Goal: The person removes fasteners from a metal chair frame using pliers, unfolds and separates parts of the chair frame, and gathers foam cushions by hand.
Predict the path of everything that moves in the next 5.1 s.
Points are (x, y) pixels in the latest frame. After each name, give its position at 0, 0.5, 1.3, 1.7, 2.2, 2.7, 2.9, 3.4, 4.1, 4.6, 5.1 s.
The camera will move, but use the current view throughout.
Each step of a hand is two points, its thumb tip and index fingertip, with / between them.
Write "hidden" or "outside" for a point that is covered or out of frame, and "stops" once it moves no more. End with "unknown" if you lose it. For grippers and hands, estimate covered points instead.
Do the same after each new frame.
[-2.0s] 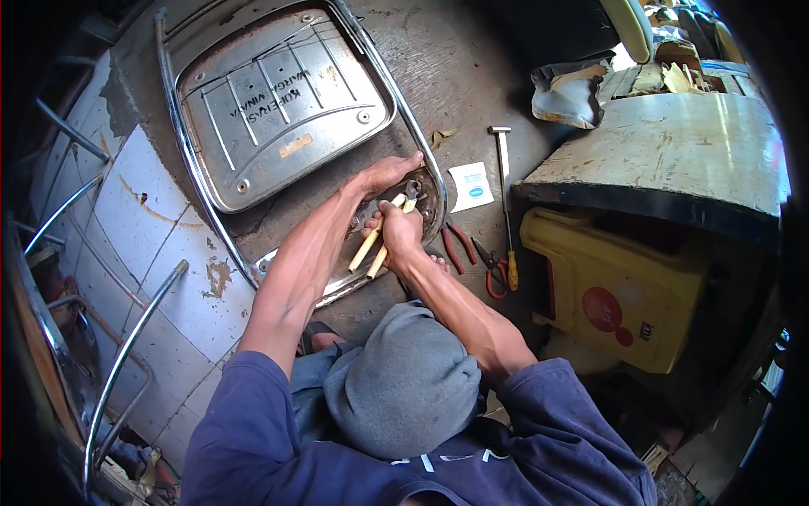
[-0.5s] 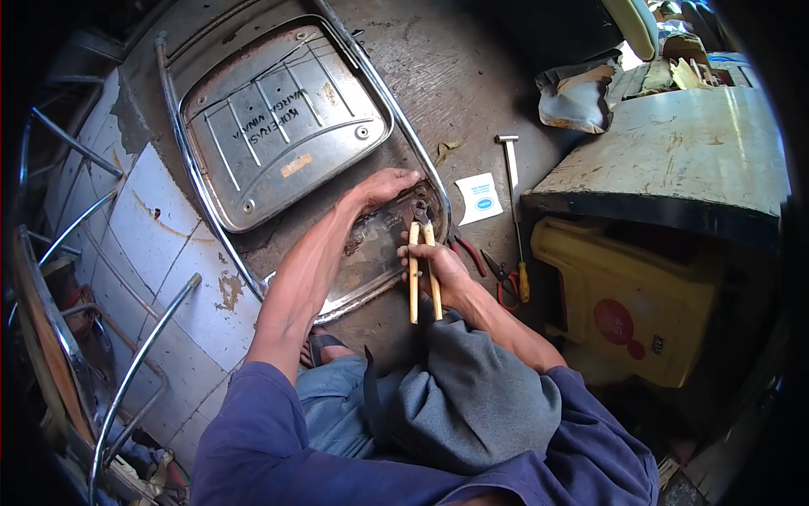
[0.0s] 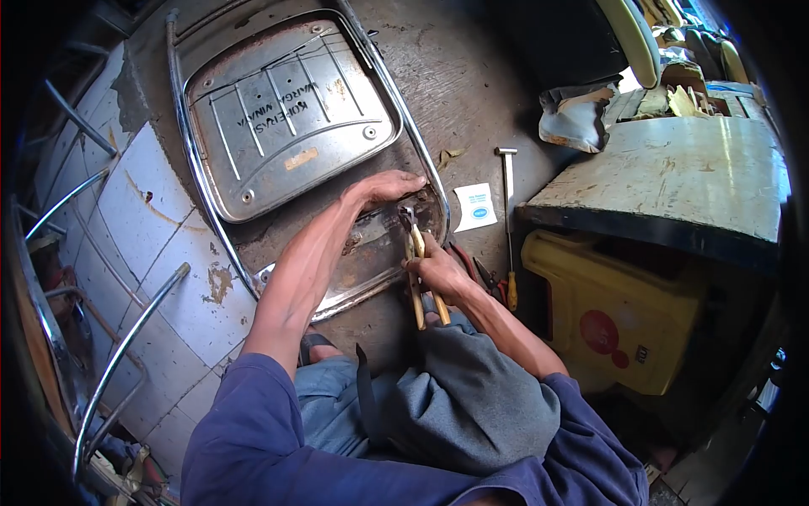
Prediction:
chrome folding chair with bare metal seat: (293, 134) (295, 133) (294, 133) (294, 131) (291, 137) (291, 137) (291, 140) (276, 156) (266, 164) stops
yellow-handled pincer pliers: (421, 263) (433, 267) (430, 261) (425, 261) (451, 283) (434, 239) (402, 173) (327, 214) (308, 253) (311, 267) (316, 274)
left hand: (427, 182)/(428, 189) (423, 203)/(420, 192) (421, 192)/(425, 196) (423, 184)/(421, 190) (443, 291)/(459, 268) (461, 265)/(474, 266) (443, 245)/(458, 251) (392, 267)/(405, 258) (377, 278)/(391, 272) (375, 279)/(393, 270) (382, 274)/(400, 269)
right hand: (408, 262)/(409, 249) (424, 272)/(420, 251) (423, 274)/(418, 260) (424, 280)/(420, 243) (462, 309)/(446, 266) (401, 197)/(392, 169) (390, 101)/(383, 126) (297, 177)/(292, 195) (272, 270)/(281, 260) (281, 297)/(290, 287) (282, 307)/(302, 294)

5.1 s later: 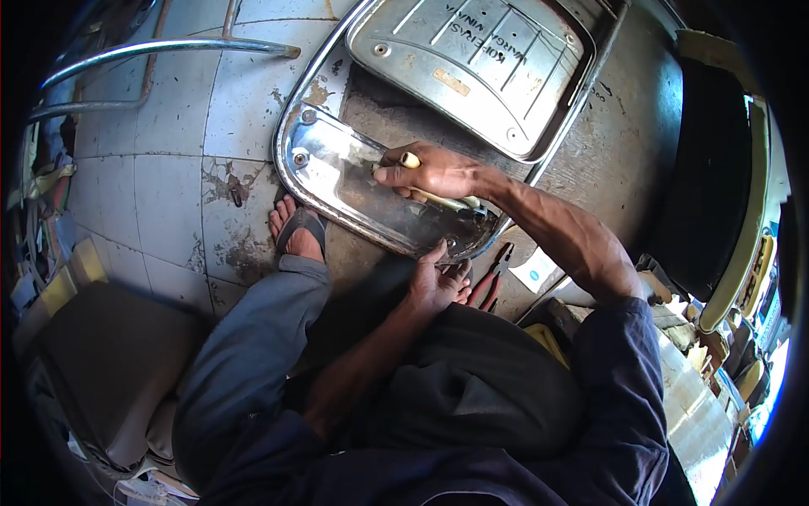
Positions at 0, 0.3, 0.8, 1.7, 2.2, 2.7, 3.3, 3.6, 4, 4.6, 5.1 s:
chrome folding chair with bare metal seat: (460, 70) (464, 74) (450, 77) (439, 63) (452, 66) (459, 67) (458, 63) (450, 63) (442, 61) (432, 55) (440, 54)
yellow-handled pincer pliers: (430, 188) (439, 191) (439, 186) (549, 261) (504, 167) (500, 167) (512, 179) (520, 172) (506, 178) (580, 338) (567, 305)
left hand: (442, 241)/(455, 252) (448, 240)/(461, 255) (313, 105)/(290, 101) (317, 100)/(295, 101) stops
right hand: (373, 179)/(388, 187) (385, 183)/(403, 197) (389, 181)/(391, 176) (553, 277)/(550, 264) (504, 162)/(475, 132) (502, 150)/(473, 118) (520, 149)/(479, 125) (524, 136)/(490, 121) (498, 180)/(479, 145) (610, 358)/(621, 343) (583, 333)/(617, 305)

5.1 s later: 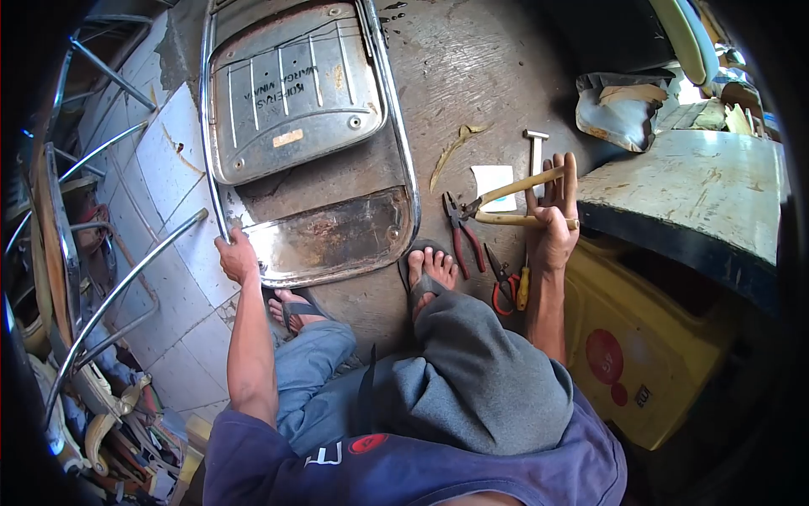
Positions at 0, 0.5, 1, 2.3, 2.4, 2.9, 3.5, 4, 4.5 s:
chrome folding chair with bare metal seat: (293, 114) (293, 112) (292, 110) (273, 101) (273, 98) (174, 12) hidden outside outside
yellow-handled pincer pliers: (511, 202) (500, 267) (480, 266) stops
left hand: (232, 229)/(226, 239) (232, 229)/(225, 240) (232, 228)/(226, 238) (287, 189)/(271, 159) (297, 171)/(295, 134) (150, 14)/outside unknown
right hand: (540, 215)/(559, 154) (474, 245)/(472, 222) (439, 188)/(440, 179) (391, 231)/(391, 227) (392, 236)/(393, 227) (473, 216)/(471, 191) unknown

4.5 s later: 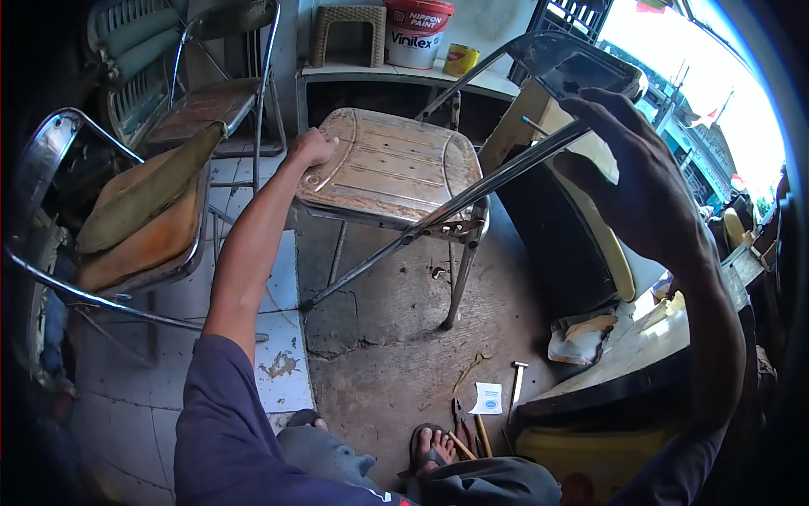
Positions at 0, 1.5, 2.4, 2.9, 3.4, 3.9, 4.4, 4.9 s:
chrome folding chair with bare metal seat: (404, 170) (428, 197) (388, 105) (368, 101) stops
left hand: (336, 141)/(313, 143) (339, 177)/(347, 190) (371, 140)/(367, 112) (332, 139)/(317, 104) (516, 386)/(539, 362) (347, 301)/(338, 305) (305, 319)/(304, 321) (304, 318)/(301, 321)
right hand: (570, 154)/(580, 97) (454, 283)/(470, 256) (454, 417)/(451, 404) (461, 402)/(462, 388) (528, 362)/(510, 338) (432, 428)/(426, 439) (423, 433)/(415, 443) (423, 432)/(414, 444)

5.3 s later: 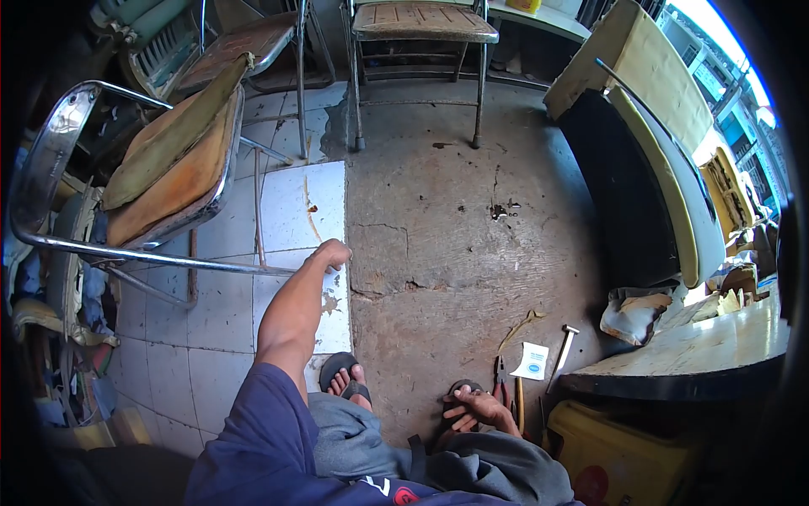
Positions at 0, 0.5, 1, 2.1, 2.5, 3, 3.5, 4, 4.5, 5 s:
right hand: (459, 391)/(448, 400) (456, 391)/(448, 400) (458, 392)/(449, 401) (459, 392)/(448, 402) (458, 393)/(448, 401) (470, 378)/(455, 381) (516, 436)/(508, 421) (469, 397)/(455, 402) (461, 396)/(448, 402) (457, 396)/(446, 405)

